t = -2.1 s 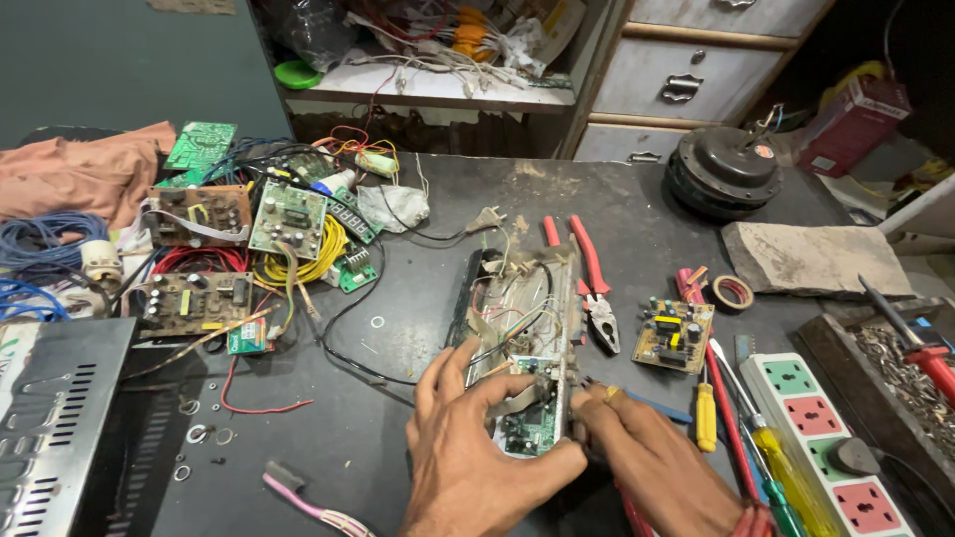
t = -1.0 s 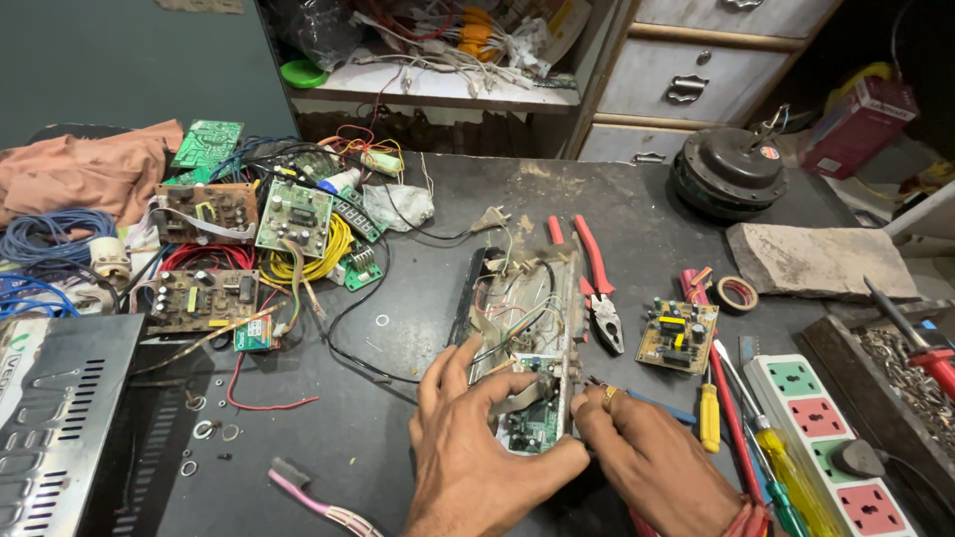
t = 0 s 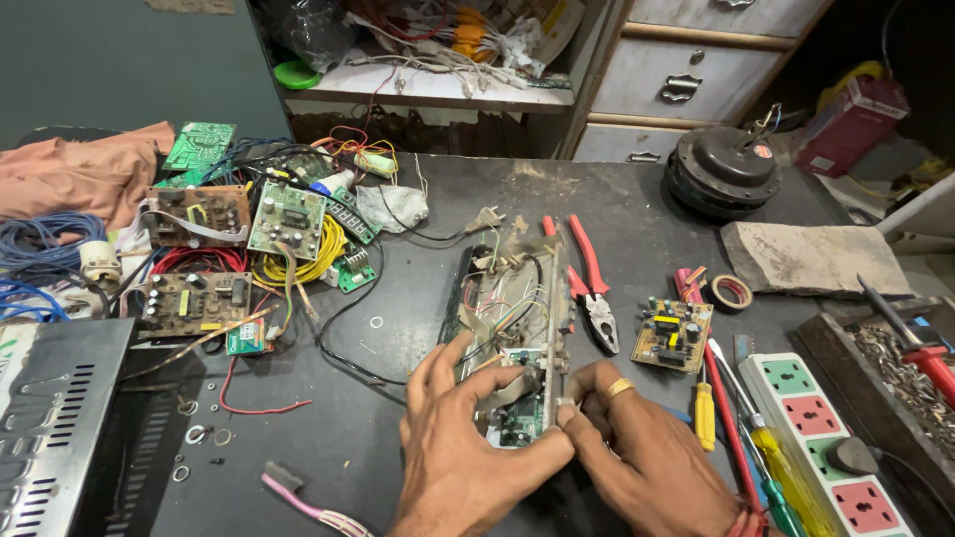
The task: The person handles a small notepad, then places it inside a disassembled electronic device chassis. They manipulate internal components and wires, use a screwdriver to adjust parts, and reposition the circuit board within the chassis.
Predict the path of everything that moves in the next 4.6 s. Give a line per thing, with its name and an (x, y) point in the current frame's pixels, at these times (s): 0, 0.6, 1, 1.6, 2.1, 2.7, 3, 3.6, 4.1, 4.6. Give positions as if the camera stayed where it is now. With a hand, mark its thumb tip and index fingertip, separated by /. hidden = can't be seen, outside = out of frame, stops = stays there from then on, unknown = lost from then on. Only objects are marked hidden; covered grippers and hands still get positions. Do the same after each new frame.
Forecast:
open metal device chassis: (512, 346) (513, 347) (510, 344) (510, 342) (508, 335) (501, 330) stops
red-handled combination pliers: (591, 291) (591, 291) (591, 291) (591, 291) (591, 291) (662, 289) (712, 405) (657, 439) (724, 462) (678, 420)
red-handled screwdriver: (618, 491) (618, 491) (618, 491) (618, 491) (618, 491) (618, 491) (618, 491) (595, 503) (605, 493) (605, 493)
left hand: (567, 442)/(521, 376) (564, 448)/(521, 379) (563, 442)/(520, 379) (562, 439)/(517, 377) (548, 438)/(509, 373) (527, 428)/(489, 360) (521, 425)/(488, 358) (514, 423)/(491, 355) (519, 430)/(492, 364) (520, 430)/(493, 366)
right hand: (571, 416)/(584, 409) (572, 400)/(581, 402) (568, 393)/(577, 397) (569, 393)/(568, 398) (594, 352)/(608, 367) (656, 303)/(671, 293) (724, 407)/(729, 380) (630, 447)/(641, 401) (715, 503)/(704, 478) (738, 461)/(710, 364)

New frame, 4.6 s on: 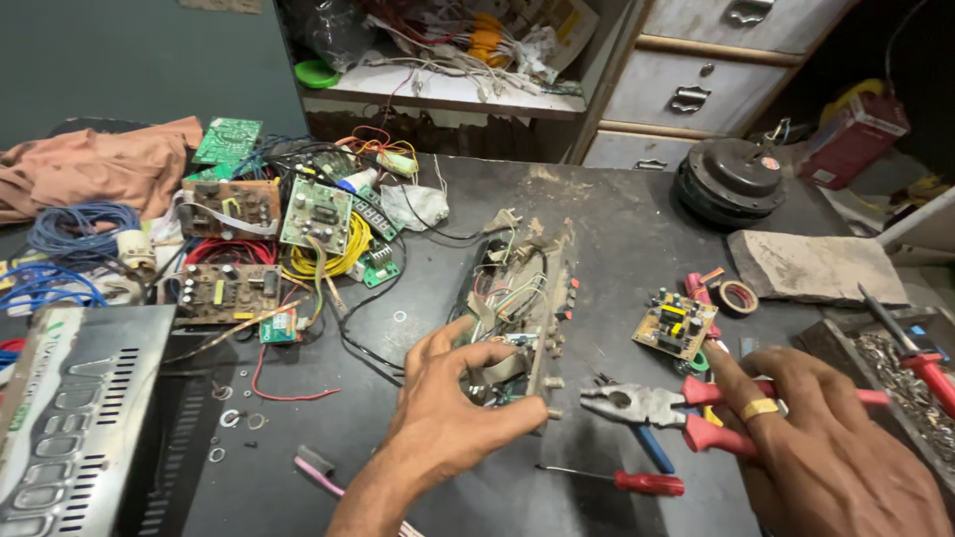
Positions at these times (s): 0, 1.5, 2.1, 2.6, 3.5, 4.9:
red-handled combination pliers: (686, 410) (650, 396) (653, 423) (660, 417) (654, 417) (660, 349)
left hand: (537, 416)/(509, 356) (546, 422)/(511, 356) (553, 434)/(523, 367) (554, 432)/(518, 368) (556, 433)/(522, 373) (560, 427)/(529, 368)
right hand: (740, 451)/(717, 359) (696, 420)/(705, 356) (673, 450)/(707, 460) (679, 445)/(709, 380) (679, 446)/(691, 385) (662, 395)/(696, 366)

